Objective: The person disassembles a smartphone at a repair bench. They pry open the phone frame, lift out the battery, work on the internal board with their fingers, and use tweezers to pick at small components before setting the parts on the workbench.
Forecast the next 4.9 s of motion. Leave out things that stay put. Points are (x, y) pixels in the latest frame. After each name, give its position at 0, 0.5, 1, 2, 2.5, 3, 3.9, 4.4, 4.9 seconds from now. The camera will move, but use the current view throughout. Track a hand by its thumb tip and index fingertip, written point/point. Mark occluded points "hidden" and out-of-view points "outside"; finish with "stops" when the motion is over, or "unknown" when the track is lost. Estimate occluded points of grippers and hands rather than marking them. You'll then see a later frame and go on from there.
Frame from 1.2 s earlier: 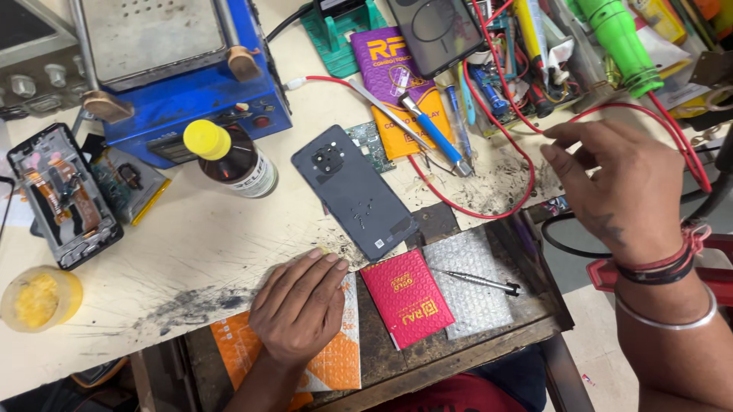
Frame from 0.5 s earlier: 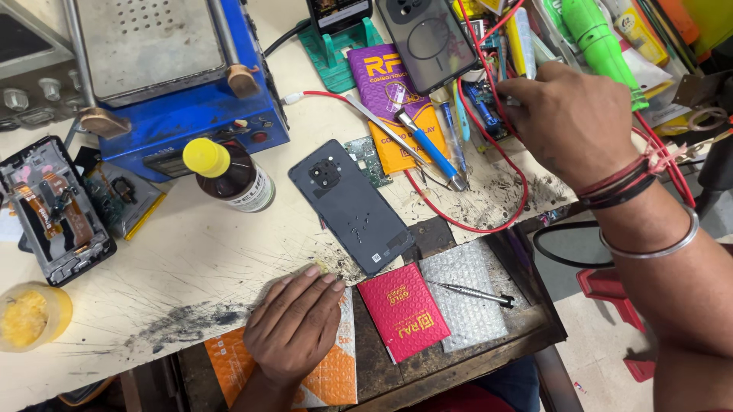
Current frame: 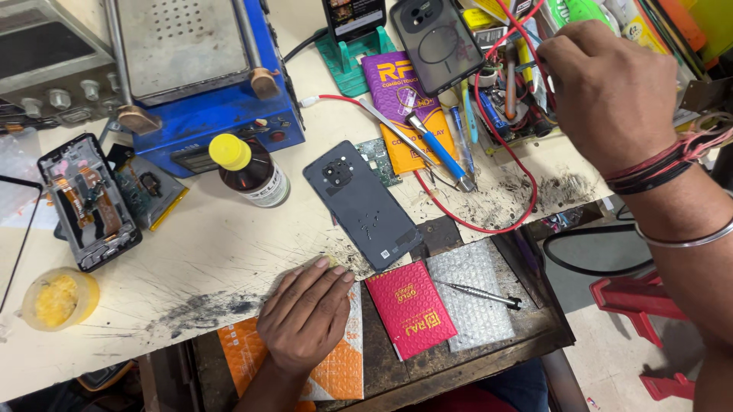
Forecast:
teal phone circuit board: hidden hidden hidden (620, 40) (603, 51) outside (419, 341) (371, 343) (359, 342)
red RAJ bubble pouch: (410, 309) (410, 309) (410, 309) (410, 309) (410, 309) (410, 309) (410, 309) (417, 301) (442, 295)
white and orange bubble pouch: (341, 357) (341, 357) (341, 357) (341, 357) (341, 357) (341, 357) (337, 305) (343, 368) (321, 369)
black plastic phone bracket: hidden hidden hidden (593, 131) (584, 133) (580, 71) hidden hidden hidden
left hand: (344, 282)/(350, 275) (350, 282)/(352, 277) (346, 279)/(350, 273) (340, 277)/(348, 268) (338, 277)/(348, 267) (343, 280)/(344, 274) (408, 385)/(385, 303) (359, 372)/(342, 306) (348, 364)/(324, 304)
right hand: (564, 67)/(551, 61) (623, 60)/(606, 52) (614, 43)/(569, 16) (622, 48)/(623, 32) (611, 60)/(599, 34) outside (463, 327)/(467, 300) (433, 345)/(427, 313) (454, 337)/(448, 310)

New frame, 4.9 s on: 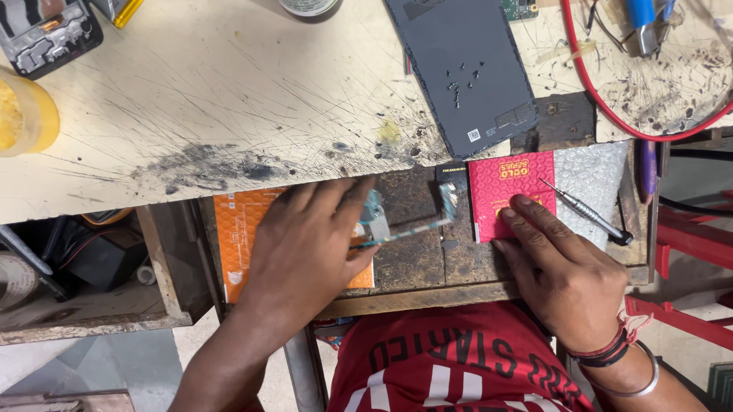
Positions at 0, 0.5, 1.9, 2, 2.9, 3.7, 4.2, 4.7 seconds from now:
teal phone circuit board: (392, 227) (396, 220) (281, 120) (286, 116) (310, 114) (310, 108) stops
dark grey phone back cover: (460, 55) (460, 55) outside outside outside stops
white and orange bubble pouch: (355, 257) (336, 227) stops
left hand: (375, 248)/(359, 177) (383, 254)/(378, 182) (285, 176)/(243, 100) (293, 169)/(254, 99) (299, 149)/(286, 106) (283, 141)/(260, 91) (298, 133)/(278, 80) (301, 122)/(282, 70)
right hand: (503, 242)/(509, 212) (500, 242)/(511, 214) (436, 132)/(420, 62) (440, 126)/(429, 56) outside unknown

